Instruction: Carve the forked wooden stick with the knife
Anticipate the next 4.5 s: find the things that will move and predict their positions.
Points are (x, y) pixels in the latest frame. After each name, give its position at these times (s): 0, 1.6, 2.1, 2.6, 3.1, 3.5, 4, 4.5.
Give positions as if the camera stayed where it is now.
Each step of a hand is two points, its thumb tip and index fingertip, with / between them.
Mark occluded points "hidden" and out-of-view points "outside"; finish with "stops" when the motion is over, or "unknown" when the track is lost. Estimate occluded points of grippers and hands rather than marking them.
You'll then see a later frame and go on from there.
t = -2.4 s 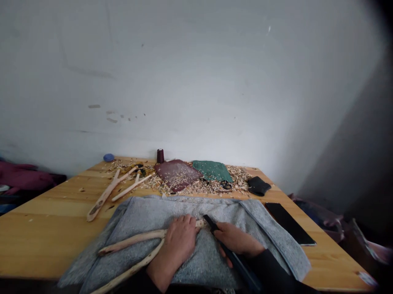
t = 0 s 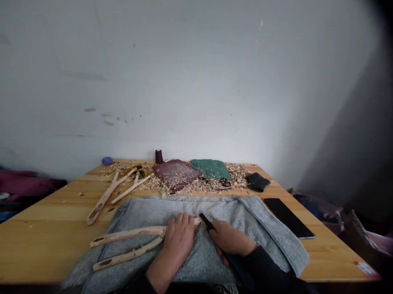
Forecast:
large forked wooden stick: (156, 232) (148, 252) (148, 254) (147, 251) (150, 255) (155, 257) stops
left hand: (190, 225)/(191, 224) (191, 234)/(192, 227) (190, 235)/(193, 226) (191, 234)/(193, 228) (192, 236)/(193, 231) (191, 241)/(194, 230) (192, 239)/(195, 235) (192, 240)/(196, 235)
right hand: (213, 230)/(211, 236) (215, 233)/(212, 241) (214, 236)/(212, 243) (212, 239)/(212, 243) (215, 233)/(213, 241) (216, 237)/(214, 246) (214, 241)/(212, 242) (213, 237)/(212, 240)

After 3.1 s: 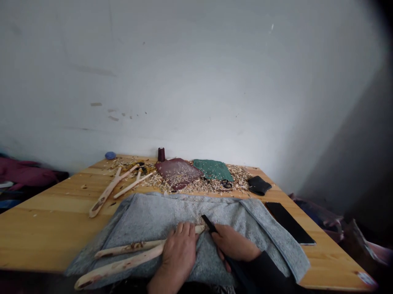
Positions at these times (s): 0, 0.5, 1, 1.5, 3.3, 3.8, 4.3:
large forked wooden stick: (150, 252) (155, 254) (155, 251) (156, 252) (158, 251) (158, 234) (157, 238)
left hand: (192, 235)/(193, 230) (191, 240)/(194, 229) (192, 238)/(195, 234) (192, 239)/(196, 234) (193, 239)/(195, 235) (193, 229)/(196, 221) (193, 231)/(194, 226)
right hand: (216, 233)/(213, 241) (216, 237)/(214, 246) (214, 241)/(211, 242) (214, 237)/(212, 240) stops

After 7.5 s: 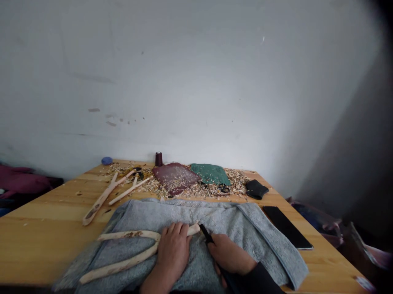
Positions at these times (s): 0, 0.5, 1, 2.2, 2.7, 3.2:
large forked wooden stick: (155, 243) (154, 243) (145, 242) (122, 268) (62, 282) (56, 256)
black carving knife: (209, 240) (210, 240) hidden (222, 242) hidden hidden
grey towel: (196, 247) (196, 247) (196, 247) (196, 247) (196, 247) (188, 226)
left hand: (188, 235)/(190, 232) (189, 236)/(190, 230) (186, 225)/(191, 212) (170, 240)/(167, 241) (115, 284)/(133, 260) (124, 235)/(136, 232)

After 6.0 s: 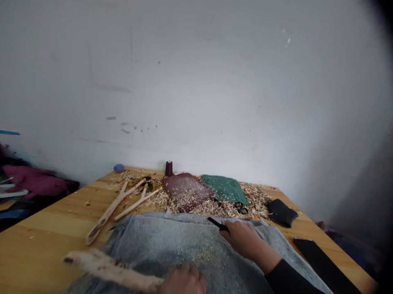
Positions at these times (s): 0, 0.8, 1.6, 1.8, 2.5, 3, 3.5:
large forked wooden stick: hidden (170, 246) (168, 226) (118, 228) (143, 229) (161, 230) (164, 275)
black carving knife: (222, 227) (248, 250) (248, 252) (248, 251) (247, 249) (245, 247) (267, 274)
grey towel: (200, 253) (222, 266) (211, 268) (203, 260) stops
right hand: (224, 233)/(226, 234) (236, 224)/(238, 232) (236, 226)/(238, 232) (236, 226)/(238, 232) (237, 226)/(239, 233) (236, 234)/(233, 230) (261, 271)/(258, 285)

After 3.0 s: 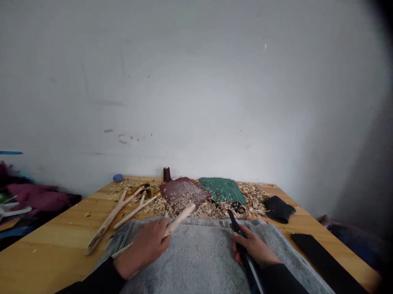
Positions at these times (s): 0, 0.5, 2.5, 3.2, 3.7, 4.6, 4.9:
large forked wooden stick: (158, 234) (158, 274) (161, 290) (163, 293) stops
black carving knife: (241, 244) (261, 268) hidden outside (227, 292) outside outside
left hand: (165, 233)/(168, 232) (159, 289)/(168, 271) (206, 281)/(213, 269) (206, 281)/(209, 274) (203, 283)/(211, 279) (206, 282)/(210, 278) (206, 282)/(209, 275)
right hand: (231, 232)/(230, 229) (254, 265)/(253, 280) unknown

